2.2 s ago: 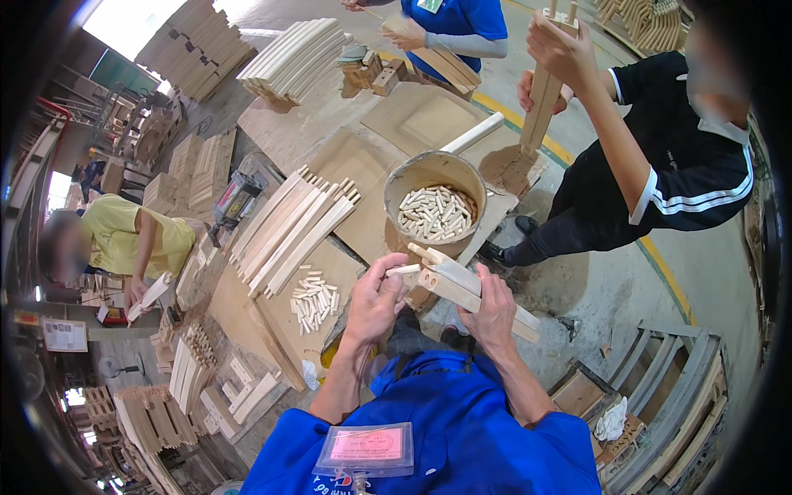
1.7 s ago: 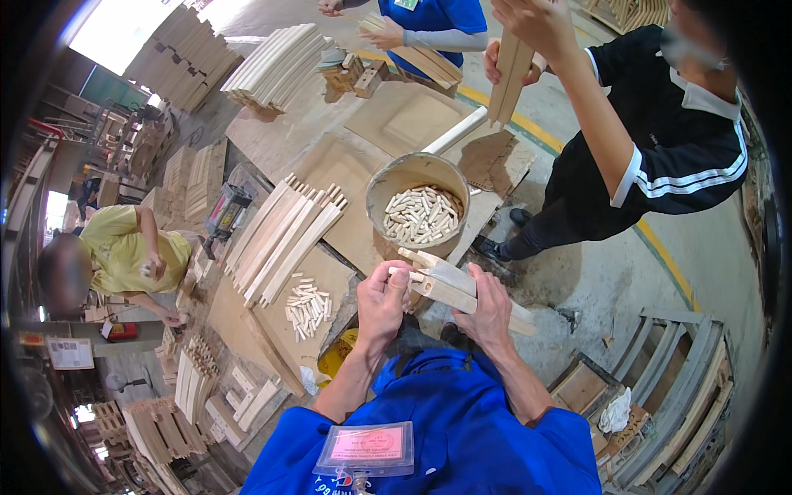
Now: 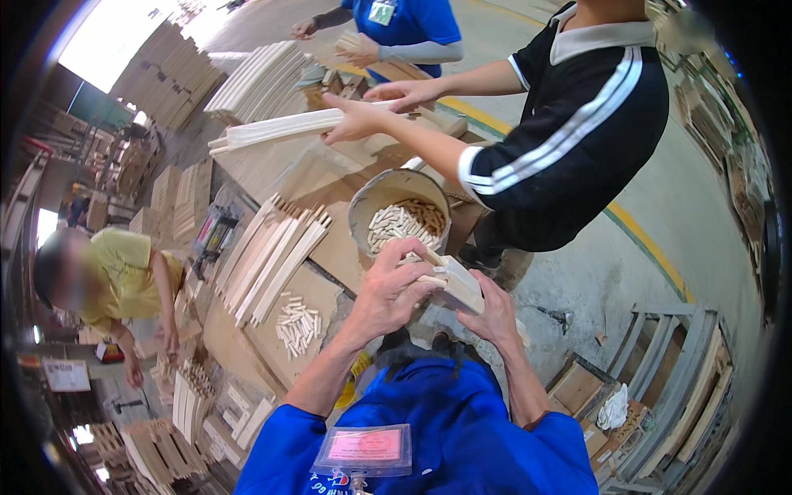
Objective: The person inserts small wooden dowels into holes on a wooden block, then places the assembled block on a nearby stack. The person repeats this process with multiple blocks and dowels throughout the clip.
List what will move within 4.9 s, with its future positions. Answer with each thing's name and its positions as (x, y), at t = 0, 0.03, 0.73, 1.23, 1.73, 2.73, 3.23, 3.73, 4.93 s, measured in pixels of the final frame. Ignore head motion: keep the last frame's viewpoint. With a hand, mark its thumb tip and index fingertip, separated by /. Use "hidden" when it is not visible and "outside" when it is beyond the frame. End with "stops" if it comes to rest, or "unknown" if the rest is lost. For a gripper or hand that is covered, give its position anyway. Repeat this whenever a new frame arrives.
pair of drilled wooden blocks: (460, 287) (457, 287) (453, 308) (463, 304) (452, 295) (322, 312) (353, 280) (342, 288) (496, 334)
small wooden dowel: hidden hidden hidden hidden (384, 269) (287, 392) hidden hidden hidden
left hand: (425, 282)/(430, 274) (424, 284)/(427, 275) (412, 298)/(412, 291) (400, 242)/(398, 239) (367, 263)/(373, 261) (277, 397)/(283, 399) (271, 324)/(269, 315) (354, 311)/(324, 275) (397, 248)/(399, 244)
right hand: (463, 312)/(473, 271) (461, 312)/(470, 272) (449, 326)/(454, 284) (463, 326)/(472, 288) (451, 322)/(459, 280) (361, 271)/(336, 287) (378, 255)/(361, 266) (375, 280)/(371, 282) (456, 346)/(489, 312)

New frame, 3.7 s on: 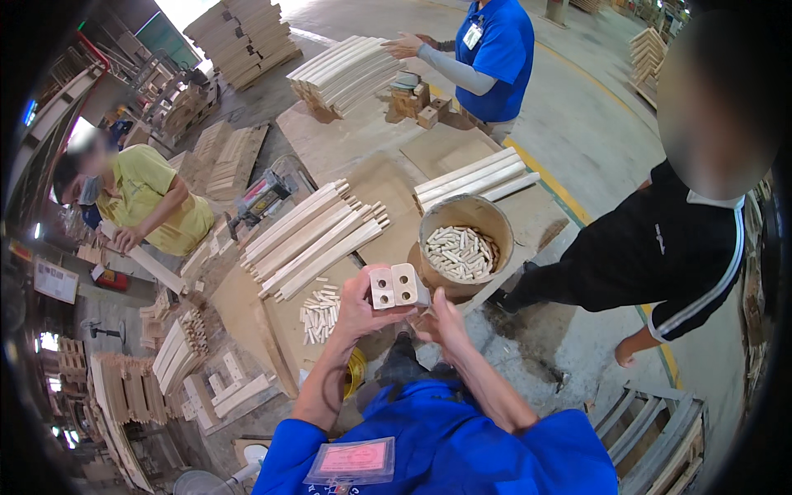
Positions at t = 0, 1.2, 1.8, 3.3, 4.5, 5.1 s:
pair of drilled wooden blocks: (398, 290) (539, 367) (522, 341) (507, 316) (520, 322) (523, 307)
handful of small wooden dowels: hidden hidden (466, 229) (452, 285) (484, 306) hidden
left hand: (411, 315)/(393, 272) (445, 268)/(447, 265) (474, 220)/(482, 222) (451, 276)/(460, 264) (494, 309)/(487, 306) (458, 269)/(456, 259)
right hand: (430, 292)/(421, 293) (502, 371)/(539, 346) (490, 353)/(519, 330) (482, 339)/(505, 309) (488, 324)/(513, 303) (495, 317)/(519, 295)

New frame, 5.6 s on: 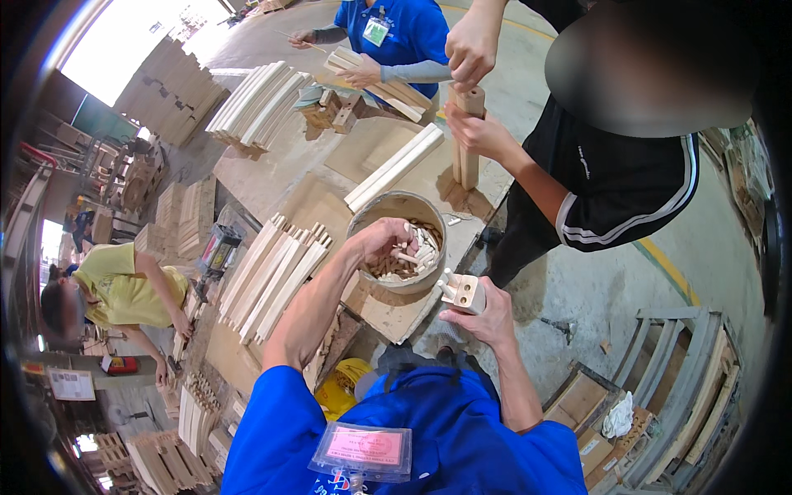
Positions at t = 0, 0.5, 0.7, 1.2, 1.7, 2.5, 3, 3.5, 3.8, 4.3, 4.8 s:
pair of drilled wooden blocks: (467, 295) (465, 318) (460, 322) (454, 332) (447, 329) (441, 317) (455, 322) (442, 322) (320, 312) (231, 357) (210, 255)
handful of small wooden dowels: (403, 254) (397, 246) (411, 308) hidden hidden (382, 314) (375, 320) (375, 321) hidden hidden hidden
left hand: (415, 235)/(417, 239) (402, 252)/(406, 243) (414, 312)/(415, 302) (387, 333)/(386, 321) (371, 337)/(372, 324) (371, 322)/(380, 298) (400, 320)/(402, 319) (392, 314)/(392, 304) (226, 363)/(229, 355) (268, 337)/(222, 310) (248, 266)/(231, 251)
right hand: (442, 316)/(463, 285) (433, 339)/(449, 303) (429, 346)/(443, 310) (417, 356)/(425, 319) (404, 349)/(420, 319) (407, 335)/(425, 303) (413, 327)/(430, 300) (400, 325)/(416, 297) (292, 307)/(306, 266) (302, 262)/(286, 274) (307, 272)/(317, 278)

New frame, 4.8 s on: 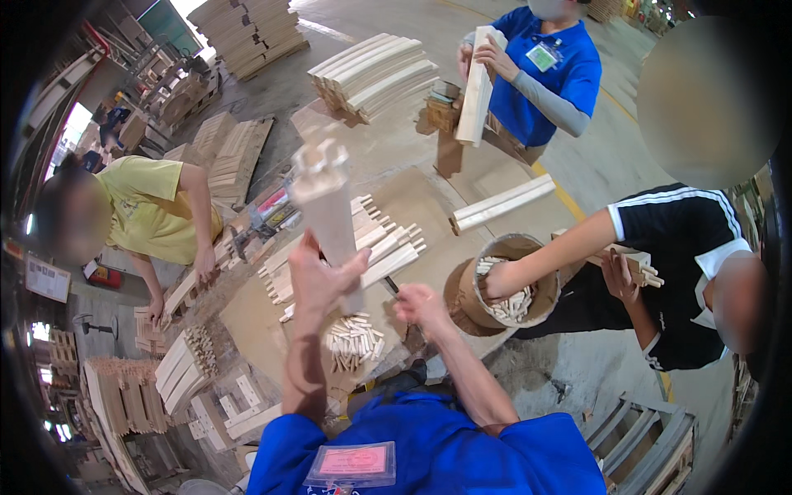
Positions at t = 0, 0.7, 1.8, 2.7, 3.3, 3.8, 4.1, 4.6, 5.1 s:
pair of drilled wooden blocks: (329, 229) (358, 266) hidden hidden hidden hidden hidden hidden hidden
pair of drilled wooden blocks: (502, 203) (519, 205) (610, 333) (600, 367) (575, 357) (557, 358) (544, 368) (526, 356) (525, 354)
handful of small wooden dowels: hidden hidden hidden (532, 279) (509, 272) (550, 334) (531, 330) (497, 324) (457, 338)
left hand: (367, 257)/(342, 228) (315, 260)/(301, 249) (513, 294)/(509, 289) (531, 282)/(539, 279) (522, 255)/(522, 258) (551, 333)/(553, 332) (541, 343)/(538, 341) (504, 326)/(504, 318) (458, 326)/(461, 313)
right hand: (404, 277)/(402, 284) (490, 203)/(515, 222) (550, 385)/(560, 345) (568, 390)/(586, 355) (553, 381)/(564, 348) (544, 382)/(552, 347) (538, 386)/(545, 349) (526, 379)/(530, 340) (524, 382)/(526, 347)

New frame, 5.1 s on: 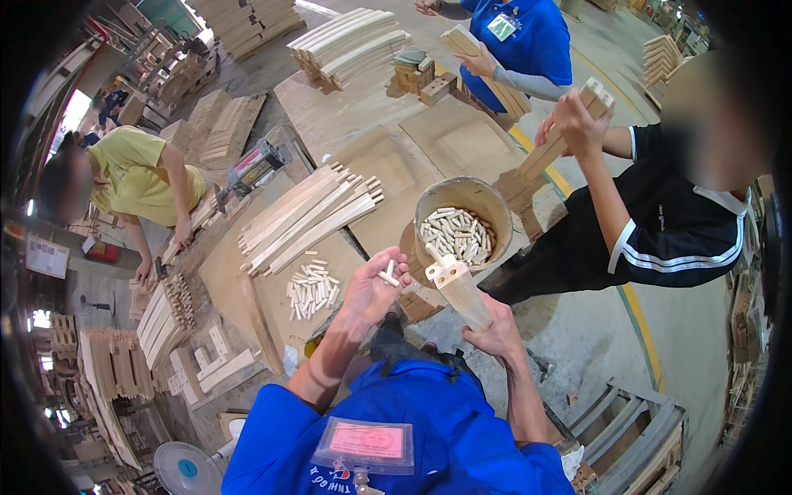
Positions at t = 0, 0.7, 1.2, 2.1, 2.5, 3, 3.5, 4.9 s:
pair of drilled wooden blocks: (462, 295) (468, 309) (461, 301) (468, 296) (483, 314) (487, 309) (526, 310) (443, 303)
handful of small wooden dowels: (390, 273) (422, 274) (421, 267) (436, 270) hidden hidden hidden hidden
left hand: (389, 260)/(395, 250) (427, 269)/(427, 275) (440, 268)/(439, 265) (437, 267)/(437, 259) (439, 282)/(438, 282) (479, 275)/(477, 272) (459, 247)/(452, 245) (394, 276)/(394, 271)
right hand: (468, 330)/(468, 291) (472, 340)/(473, 300) (468, 332)/(476, 293) (473, 323)/(493, 289) (481, 330)/(496, 294) (488, 336)/(505, 299) (510, 337)/(528, 304) (445, 322)/(448, 279)

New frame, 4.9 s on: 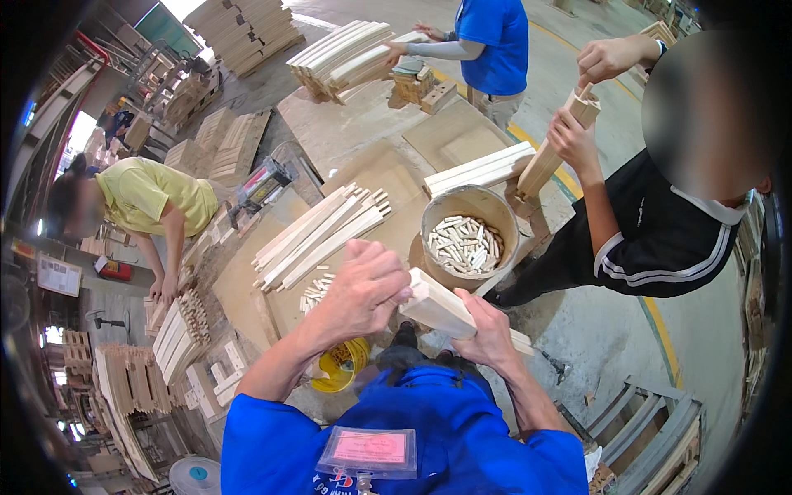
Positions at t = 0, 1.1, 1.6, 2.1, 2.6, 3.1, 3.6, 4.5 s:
pair of drilled wooden blocks: (453, 312) (366, 289) (389, 309) (518, 362) (514, 331) (504, 295) (493, 306) (498, 323)
handful of small wooden dowels: hidden hidden hidden hidden (469, 233) (462, 207) (462, 272) (453, 301)
left hand: (402, 289)/(402, 283) (380, 313)/(366, 234) (412, 342)/(408, 288) (471, 243)/(475, 225) (465, 247)/(471, 246) (472, 213)/(473, 219) (479, 280)/(471, 278) (438, 301)/(450, 309)
right hand: (455, 330)/(457, 289) (417, 255)/(390, 260) (382, 310)/(400, 258) (482, 351)/(502, 326) (494, 341)/(518, 321) (492, 316)/(510, 300) (489, 321)/(504, 301) (480, 361)/(477, 312)

